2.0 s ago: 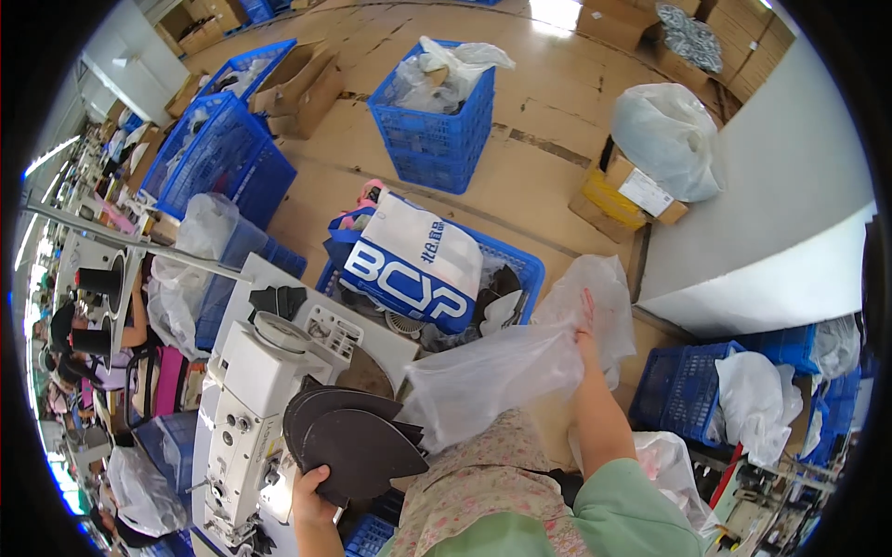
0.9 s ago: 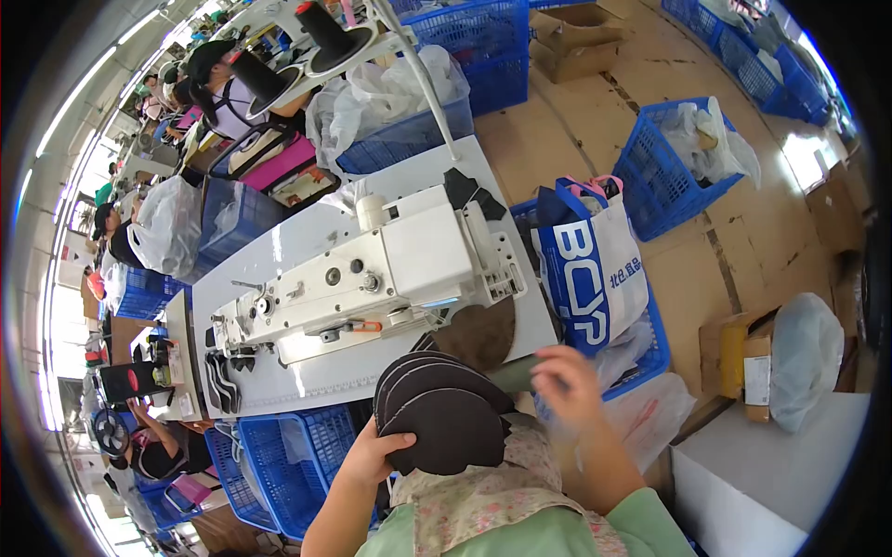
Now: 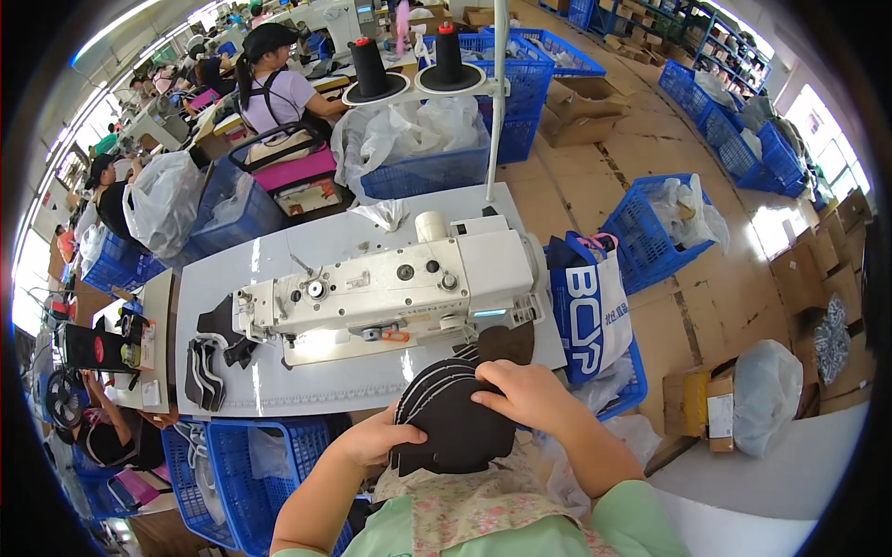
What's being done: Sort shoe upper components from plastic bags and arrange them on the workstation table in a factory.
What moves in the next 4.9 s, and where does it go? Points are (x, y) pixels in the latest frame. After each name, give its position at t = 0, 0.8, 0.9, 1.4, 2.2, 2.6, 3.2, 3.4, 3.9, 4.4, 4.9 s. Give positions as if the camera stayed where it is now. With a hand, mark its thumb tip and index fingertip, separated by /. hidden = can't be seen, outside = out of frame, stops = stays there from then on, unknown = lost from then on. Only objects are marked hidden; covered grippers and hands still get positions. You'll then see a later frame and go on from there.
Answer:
small stack of brown rounded toe pieces: (443, 394) (432, 372) (431, 363) (410, 367) (378, 374) (301, 403) (310, 382) stops
thick stack of brown rounded toe pieces: (460, 426) (429, 418) (423, 418) (416, 427) (412, 423) (423, 417) (396, 381) (392, 382) (389, 381) (387, 380) (393, 385)
thin stack of brown rounded toe pieces: (507, 344) (507, 344) (507, 344) (507, 344) (507, 344) (507, 344) (507, 344) (507, 344) (496, 354) (496, 355) (497, 374)
left hand: (422, 437)/(435, 408) (396, 439)/(410, 384) (394, 443)/(408, 383) (391, 410)/(409, 373) (366, 421)/(372, 386) (295, 432)/(291, 410) (328, 420)/(323, 390) (359, 414)/(355, 410) (373, 403)/(360, 404) (362, 402)/(360, 404) (376, 408)/(377, 402)
right hand: (480, 398)/(487, 380) (457, 414)/(466, 392) (455, 415)/(464, 396) (452, 423)/(460, 418) (450, 427)/(459, 388) (446, 426)/(439, 405) (418, 419)/(405, 404) (453, 416)/(454, 406) (520, 362)/(540, 361) (516, 369)/(532, 366) (522, 386)/(528, 382)

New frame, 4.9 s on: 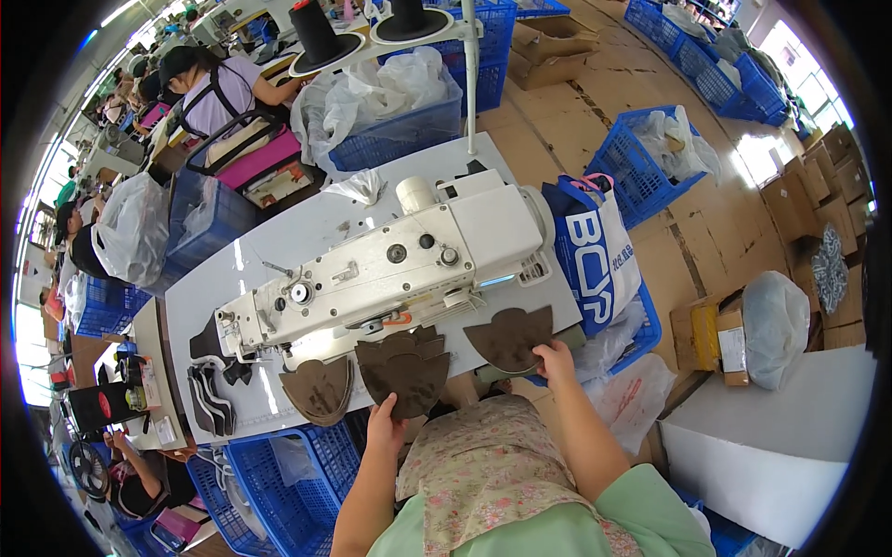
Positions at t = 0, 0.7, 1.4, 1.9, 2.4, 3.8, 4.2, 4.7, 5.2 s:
thick stack of brown rounded toe pieces: (404, 370) (396, 353) (396, 353) (396, 353) (396, 353) (396, 353) (401, 366) (404, 360) (419, 367)
thin stack of brown rounded toe pieces: (510, 338) (473, 383) (481, 391) (464, 398) (462, 394) (506, 374) (521, 313) stops
left hand: (391, 399)/(391, 391) (443, 421)/(451, 385) (452, 418)/(460, 388) (420, 424)/(433, 383) (412, 419)/(431, 375) (401, 416)/(404, 399) (387, 386)/(389, 376) (388, 376)/(368, 370) (402, 378)/(402, 379)
right hand: (539, 348)/(543, 342) (508, 397)/(505, 388) (503, 412)/(503, 399) (489, 425)/(503, 410) (484, 424)/(500, 408) (543, 372)/(544, 364) (549, 334)/(565, 316) (458, 389)/(462, 366) (441, 367)/(452, 358)

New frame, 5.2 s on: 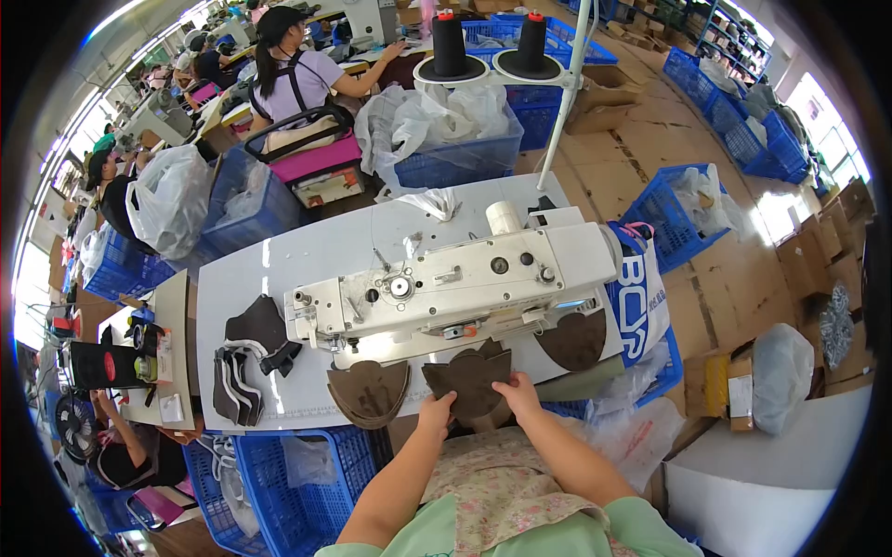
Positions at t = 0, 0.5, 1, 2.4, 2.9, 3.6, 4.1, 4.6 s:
small stack of brown rounded toe pieces: (369, 391) (369, 391) (371, 393) (385, 410) stops
thick stack of brown rounded toe pieces: (468, 382) (499, 382) stops
stack of brown shoe panels with black tabs: (261, 329) (261, 329) (261, 329) (238, 329) (249, 319) (253, 309) stops
left hand: (454, 390)/(450, 391) (411, 412)/(420, 420) (363, 407)/(371, 411) (251, 416)/(223, 402) (237, 429)/(221, 405) (243, 419)/(227, 385) (239, 414)/(231, 401) (224, 406)/(224, 400)
right hand: (493, 383)/(501, 376) (522, 380)/(534, 363) (524, 373)/(533, 357) (265, 366)/(263, 323) (271, 310)/(279, 298) (283, 300)/(287, 295) stops

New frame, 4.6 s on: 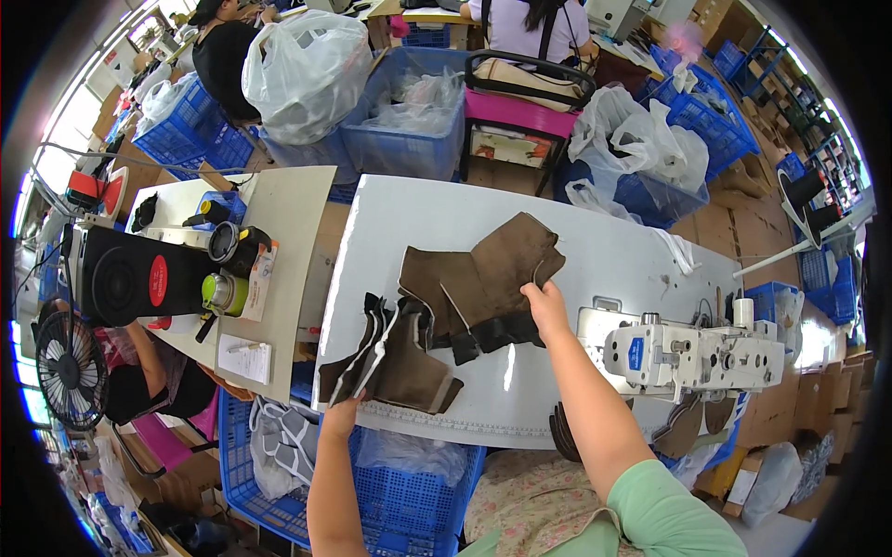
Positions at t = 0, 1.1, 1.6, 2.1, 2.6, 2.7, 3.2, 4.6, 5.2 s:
small stack of brown rounded toe pieces: (563, 432) (563, 432) (563, 432) (563, 432) (563, 432) (563, 432) (567, 419) (595, 429) (603, 433)
stack of brown shoe panels with black tabs: (482, 283) (433, 274) (420, 277) (421, 261) stops
stack of brown white-edged shoe panels: (390, 362) (403, 385) (410, 379) (418, 383) (422, 364) (421, 363) (415, 368) (416, 369) (411, 374)
left hand: (361, 388)/(355, 375) (432, 376)/(436, 360) (436, 366)/(425, 326) (443, 364)/(435, 316) (432, 339)/(428, 302) (428, 334)/(424, 303) (433, 339)/(420, 313) (426, 372)/(431, 345) (429, 371)/(425, 340)
right hand: (524, 286)/(521, 282) (468, 294)/(461, 293) (453, 296)/(448, 300) (476, 325)/(484, 311) (549, 481)/(544, 472) (573, 478)/(571, 472) (586, 439)/(594, 442) (608, 433)/(622, 418) (637, 436)/(650, 426)

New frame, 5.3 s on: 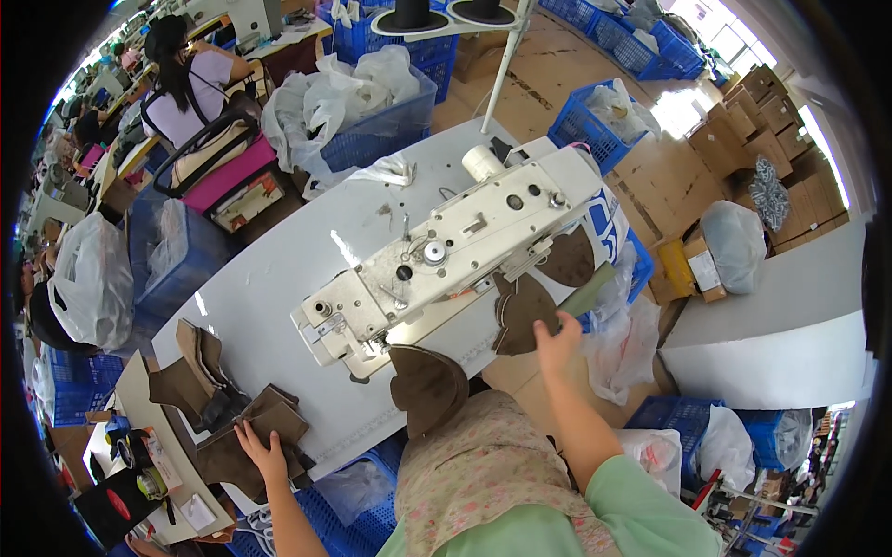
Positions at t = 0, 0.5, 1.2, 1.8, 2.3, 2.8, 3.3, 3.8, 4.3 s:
small stack of brown rounded toe pieces: (426, 387) (426, 387) (426, 387) (426, 387) (435, 386) (543, 301) (523, 299) (527, 305) (527, 305)
thick stack of brown rounded toe pieces: (525, 315) (526, 324) (603, 240) (584, 232) stops
left hand: (272, 434)/(245, 419) (263, 436)/(238, 427) (284, 360)/(261, 355) (274, 434)/(257, 429) (281, 442)/(257, 440) (280, 446)/(258, 440) (280, 446)/(259, 440) (292, 439)/(261, 433) (283, 443)/(254, 440)
right hand: (535, 327)/(554, 314) (535, 324)/(540, 318) (621, 249)/(613, 241) (537, 311)/(538, 302) (455, 405)/(432, 397) (549, 340)/(541, 314) (523, 342)/(522, 308) (488, 403)/(474, 382) (439, 398)/(425, 390)

